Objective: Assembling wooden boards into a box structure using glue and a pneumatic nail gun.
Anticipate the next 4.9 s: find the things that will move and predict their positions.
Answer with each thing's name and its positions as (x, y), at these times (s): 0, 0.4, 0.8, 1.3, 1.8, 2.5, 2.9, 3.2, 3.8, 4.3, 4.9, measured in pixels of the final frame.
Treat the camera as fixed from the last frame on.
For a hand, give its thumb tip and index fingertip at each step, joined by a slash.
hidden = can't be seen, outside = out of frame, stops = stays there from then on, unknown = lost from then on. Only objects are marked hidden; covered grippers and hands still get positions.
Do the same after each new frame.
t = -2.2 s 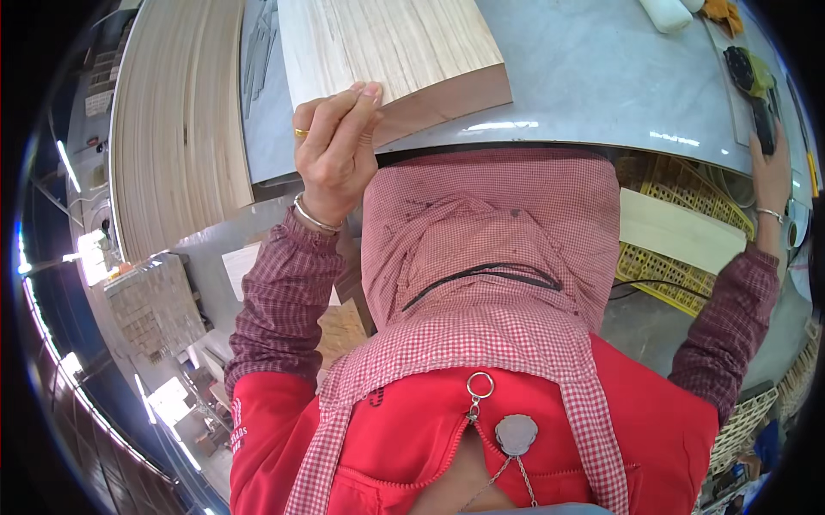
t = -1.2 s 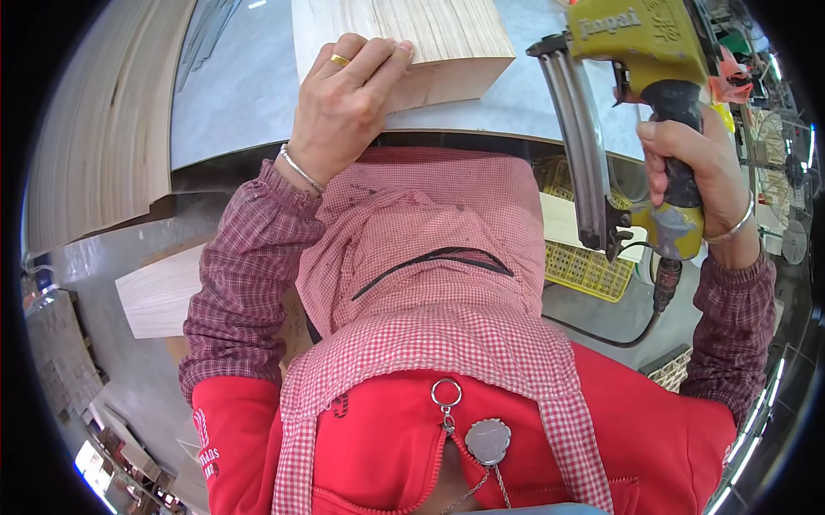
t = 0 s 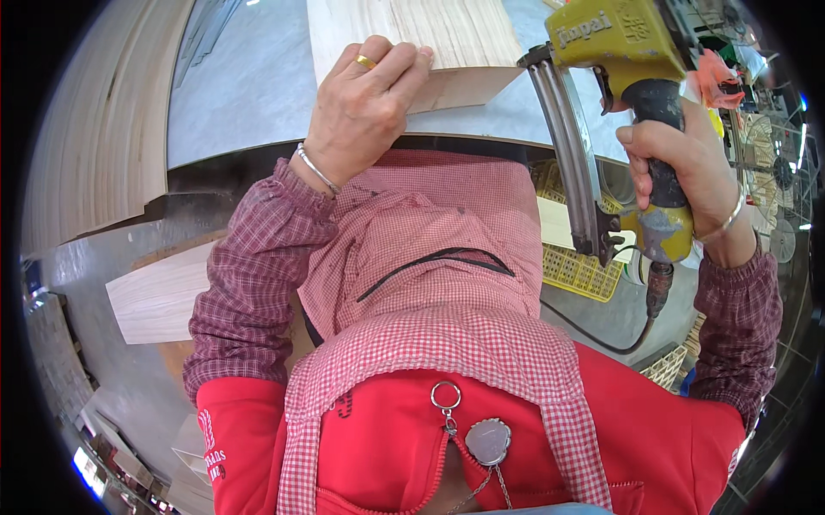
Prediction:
long wooden box: (419, 28) (443, 18) (444, 17) (442, 13) (447, 4) outside outside outside outside outside outside
yellow pneumatic nail gun: (638, 97) (645, 91) (641, 88) (631, 73) (622, 63) (622, 79) (626, 78) (618, 77) (600, 53) (607, 50) (671, 112)
left hand: (408, 71)/(426, 51) (443, 67)/(455, 50) (434, 67)/(445, 54) (413, 58)/(430, 41) (426, 52)/(441, 35) (412, 60)/(402, 59) (414, 51)/(403, 54) outside/(406, 10) outside/(421, 13) outside/(428, 7) (349, 49)/(361, 55)
right hand: (632, 127)/(624, 127) (636, 134)/(631, 138) (634, 138)/(625, 134) (628, 125)/(611, 115) (620, 121)/(606, 114) (629, 129)/(628, 126) (630, 127)/(633, 125) (625, 129)/(631, 130) (614, 122)/(615, 121) (613, 115)/(614, 110) (649, 133)/(651, 134)

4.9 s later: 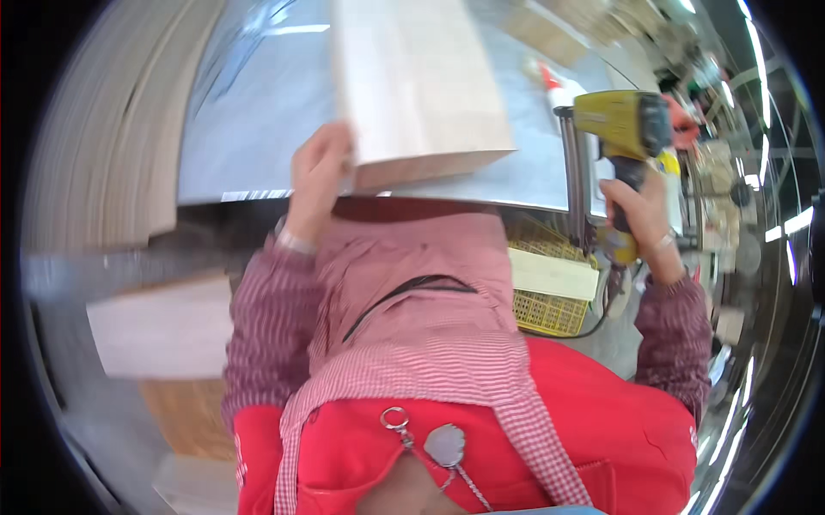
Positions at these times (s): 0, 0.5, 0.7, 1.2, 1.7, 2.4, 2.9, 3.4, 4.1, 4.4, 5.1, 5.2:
long wooden box: (412, 64) (337, 37) (243, 86) (238, 123) (252, 117) (367, 230) (457, 117) (421, 76) (409, 62) (409, 113) (449, 183) (453, 180)
yellow pneumatic nail gun: (623, 161) (630, 174) (630, 181) (643, 204) stops
left hand: (348, 133)/(357, 139) (202, 248)/(251, 221) (115, 332)/(141, 289) (117, 351)/(141, 318) (140, 396)/(163, 355) (116, 376)/(142, 329) (228, 27)/(251, 30) (343, 260)/(352, 230) (392, 315)/(395, 285) (365, 316)/(348, 267) (370, 291)/(348, 240) (365, 286)/(347, 239)
right hand: (608, 184)/(611, 184) (621, 198)/(634, 188) (619, 196)/(638, 187) (479, 43)/(480, 24) (406, 7)/outside (588, 277)/(592, 244) (545, 353)/(543, 333) (503, 320)/(498, 302) (524, 254)/(527, 245) (510, 249)/(512, 231) (544, 252)/(549, 231) (547, 253)/(550, 236)

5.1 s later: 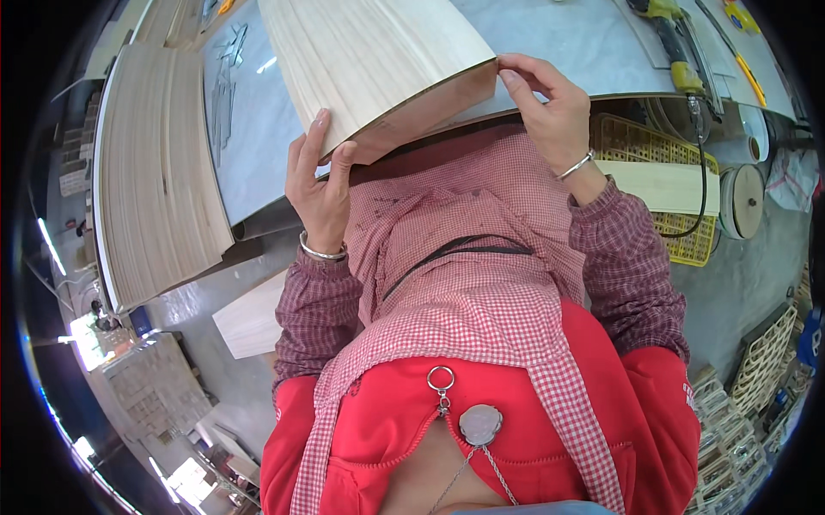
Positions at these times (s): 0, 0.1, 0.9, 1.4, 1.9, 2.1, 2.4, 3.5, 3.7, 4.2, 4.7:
long wooden box: (374, 51) (374, 48) (374, 54) (372, 55) (367, 62) (365, 66) (364, 81) (349, 75) (343, 63) (342, 72) (356, 77)
yellow pneumatic nail gun: (673, 36) (673, 36) (673, 36) (673, 36) (673, 36) (673, 36) (673, 36) (673, 36) (673, 36) (646, 25) (690, 59)
left hand: (356, 144)/(328, 114) (353, 142)/(328, 113) (348, 144)/(327, 115) (348, 146)/(325, 117) (351, 150)/(326, 121) (350, 152)/(326, 124) (349, 162)/(328, 134) (359, 150)/(369, 126) (346, 154)/(355, 129) (347, 145)/(354, 120) (365, 129)/(372, 104)
right hand: (509, 78)/(505, 58) (509, 77)/(504, 61) (504, 81)/(498, 61) (503, 83)/(494, 60) (490, 76)/(475, 55) (492, 75)/(472, 57) (492, 83)/(472, 66) (477, 96)/(449, 86) (494, 73)/(475, 52) (650, 38)/(658, 30) (679, 71)/(690, 81)

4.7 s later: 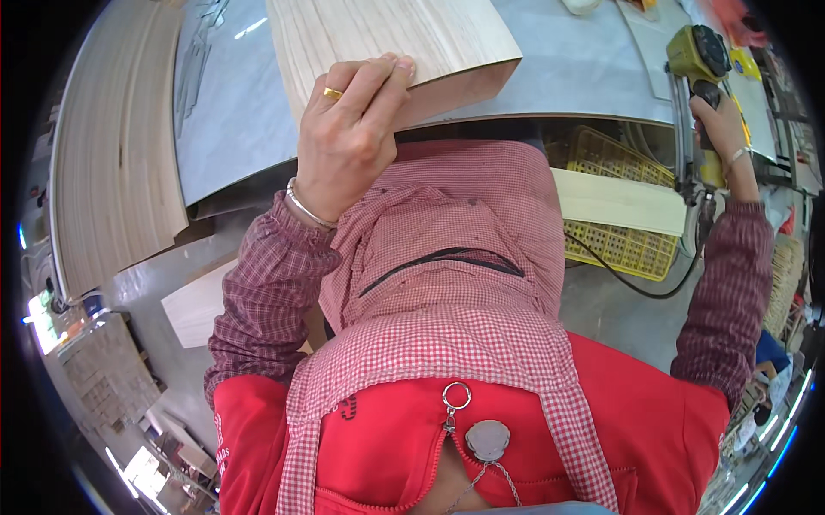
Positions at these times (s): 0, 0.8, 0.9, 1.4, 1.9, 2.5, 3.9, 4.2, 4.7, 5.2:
long wooden box: (393, 32) (395, 29) (394, 30) (393, 29) (398, 27) (391, 26) (355, 59) (362, 43) outside outside
yellow pneumatic nail gun: (701, 90) (672, 87) (672, 87) (658, 87) (646, 82) (627, 80) (629, 80) (629, 84) (613, 68) (609, 69)
left hand: (389, 94)/(408, 66) (415, 92)/(427, 62) (418, 90)/(427, 62) (419, 89)/(428, 63) (430, 84)/(437, 65) (419, 78)/(428, 61) (336, 108)/(330, 93) (346, 98)/(340, 76) (375, 87)/(390, 49) (374, 83)/(391, 47)
right hand: (689, 98)/(695, 108) (655, 116)/(678, 156) (654, 116)/(677, 156) (641, 118)/(661, 163) (625, 121)/(649, 170) (584, 134)/(612, 176) (590, 125)/(609, 146) (580, 134)/(592, 146) (550, 147)/(556, 141) (527, 146)/(537, 136)

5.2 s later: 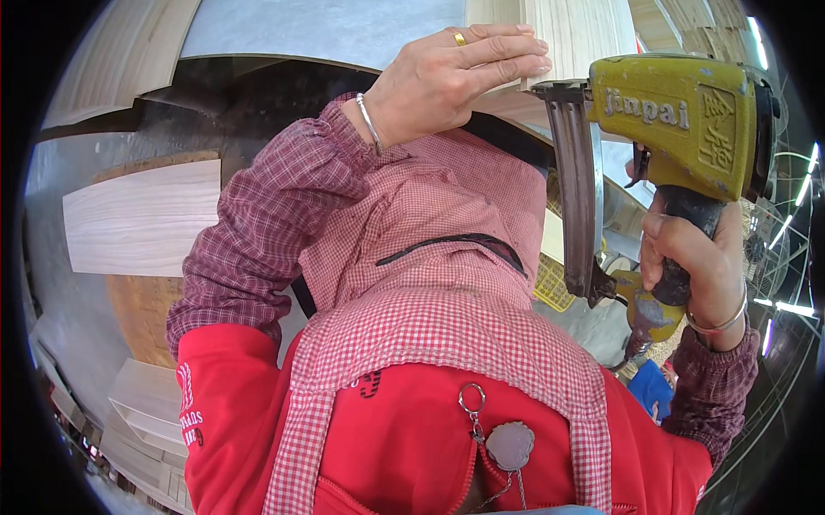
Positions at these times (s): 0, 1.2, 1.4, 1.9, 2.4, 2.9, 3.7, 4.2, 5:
long wooden box: (574, 32) outside outside outside hidden (59, 324) (74, 289) hidden hidden
yellow pneumatic nail gun: (673, 193) (684, 215) (674, 191) (651, 187) hidden hidden hidden (698, 283) (698, 283)
left hand: (494, 70)/(547, 64) (256, 119)/(257, 111) (197, 49)/(228, 45) outside unknown
right hand: (651, 222)/(647, 215) (666, 215)/(678, 215) (650, 205)/(673, 203) (634, 199)/(659, 196) (653, 156)/(666, 141) (613, 106)/(615, 84) (650, 237)/(646, 209) (598, 256)/(598, 240) (711, 86)/(710, 88)

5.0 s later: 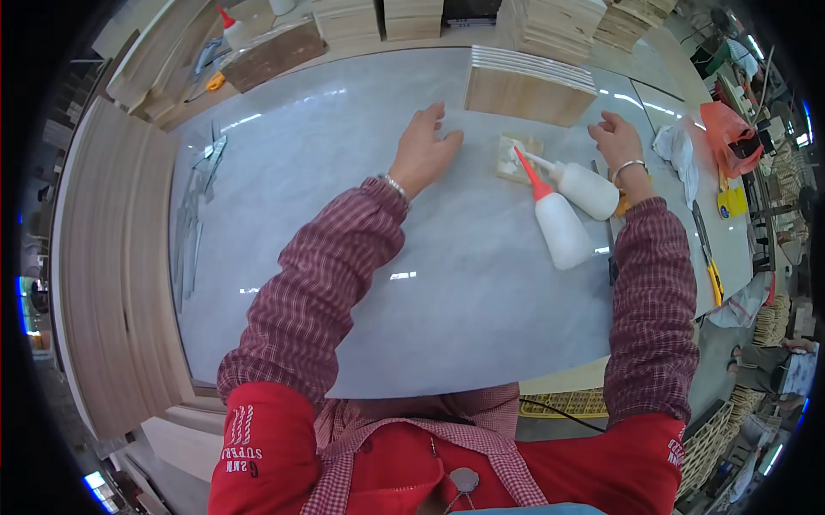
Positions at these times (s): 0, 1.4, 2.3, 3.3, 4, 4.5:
bunch of small wooden boards: (526, 97) (518, 103) (347, 311) (294, 405) (326, 342) (364, 324)
left hand: (454, 136)/(439, 112) (466, 117)/(467, 121) (420, 310)/(430, 288) (397, 389)/(409, 390) (245, 419)/(232, 413) (82, 431)/(83, 423)
right hand: (592, 125)/(598, 118) (579, 117)/(577, 115) (439, 302)/(432, 269) (418, 342)/(409, 327) (447, 321)/(444, 315) (463, 304)/(458, 296)

